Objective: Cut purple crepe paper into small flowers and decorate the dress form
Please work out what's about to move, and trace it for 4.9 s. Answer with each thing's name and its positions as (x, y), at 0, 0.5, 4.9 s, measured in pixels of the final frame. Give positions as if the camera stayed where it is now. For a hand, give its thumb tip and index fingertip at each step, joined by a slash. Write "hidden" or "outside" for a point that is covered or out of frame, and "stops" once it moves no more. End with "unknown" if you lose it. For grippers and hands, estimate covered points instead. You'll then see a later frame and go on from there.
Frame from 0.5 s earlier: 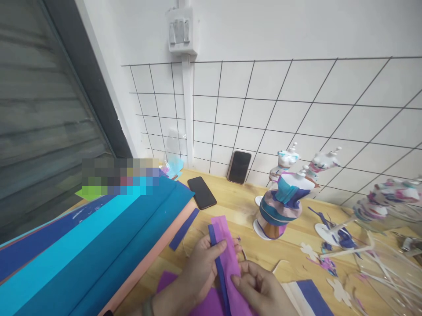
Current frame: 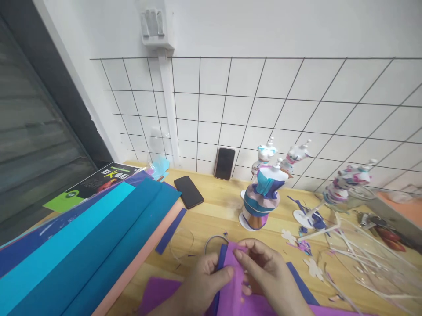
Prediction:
purple crepe paper strip: (231, 283) (244, 299) (194, 229)
long dark blue crepe paper strip: (219, 274) (217, 269) (198, 245)
left hand: (241, 264)/(246, 264) (223, 241)/(228, 240) (132, 199)/(143, 203)
right hand: (235, 248)/(235, 250) (237, 280)/(239, 286) unknown

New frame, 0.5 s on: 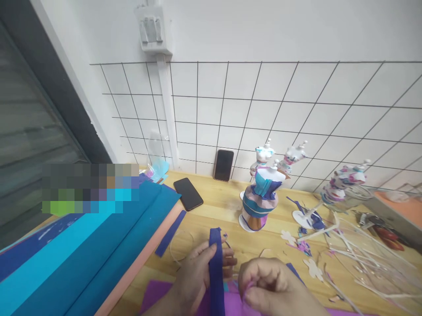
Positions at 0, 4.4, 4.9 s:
purple crepe paper strip: (243, 300) (193, 231) (191, 248)
long dark blue crepe paper strip: (216, 270) (196, 246) (196, 246)
left hand: (222, 243)/(227, 241) (131, 202)/(142, 206) (147, 229)/(160, 216)

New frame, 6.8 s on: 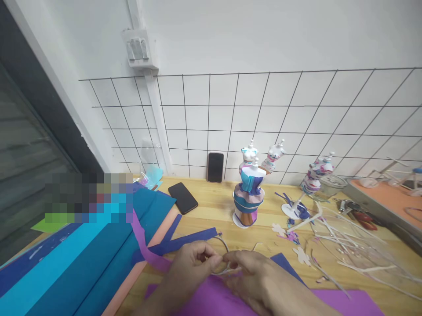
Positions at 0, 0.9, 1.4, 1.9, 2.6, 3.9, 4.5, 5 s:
purple crepe paper strip: (158, 262) (165, 266) (166, 266) (170, 268) (167, 268) (200, 282) (197, 274) (221, 256)
left hand: (221, 257)/(220, 269) (228, 259)/(227, 288) unknown
right hand: (228, 279)/(219, 282) (231, 268)/(233, 280) (240, 263)/(244, 277) (254, 261)/(245, 268) unknown

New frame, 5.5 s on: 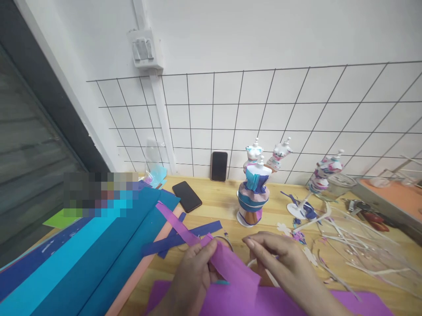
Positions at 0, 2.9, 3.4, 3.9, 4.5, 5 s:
purple crepe paper strip: (214, 252) (224, 275) (236, 270) (239, 274) (241, 275) (234, 268)
left hand: (222, 240)/(224, 250) (225, 245)/(220, 251) (251, 279)/(250, 275) (267, 311)/(262, 308) outside outside

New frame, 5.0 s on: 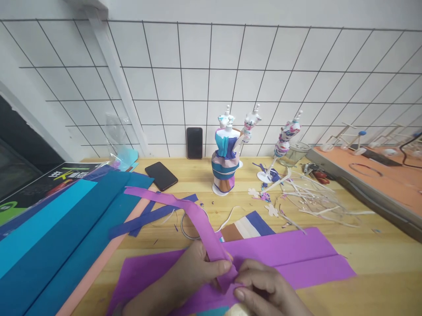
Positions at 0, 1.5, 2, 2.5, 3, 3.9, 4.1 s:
left hand: (236, 265)/(235, 272) (238, 273)/(231, 280) (238, 262)/(232, 269) (238, 256)/(240, 268) (239, 260)/(237, 273) (236, 264)/(232, 284) (236, 262)/(232, 284)
right hand: (232, 289)/(235, 309) (230, 277)/(246, 296) (234, 268)/(242, 278) (234, 265)/(244, 281) (235, 265)/(244, 278) (235, 282)/(229, 248) (240, 274)/(229, 248)

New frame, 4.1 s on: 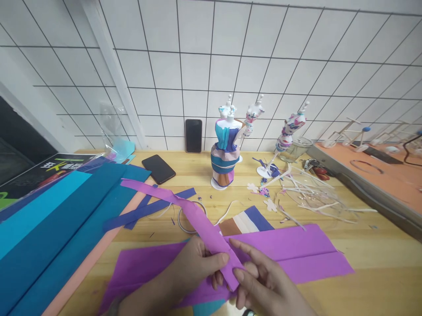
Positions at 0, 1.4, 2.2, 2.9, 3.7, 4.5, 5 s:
purple crepe paper strip: (201, 225) (196, 226) (194, 226) (191, 230) stops
left hand: (233, 257)/(229, 278) (228, 276)/(235, 254) (235, 253)/(236, 280) (237, 260)/(234, 278) (234, 254)/(235, 278) (236, 261)/(236, 277) (238, 263)/(238, 277)
right hand: (237, 268)/(227, 242) (237, 295)/(231, 302) (234, 269)/(250, 298) (236, 270)/(245, 284) (235, 265)/(248, 293) (235, 263)/(235, 265) (234, 263)/(234, 281)

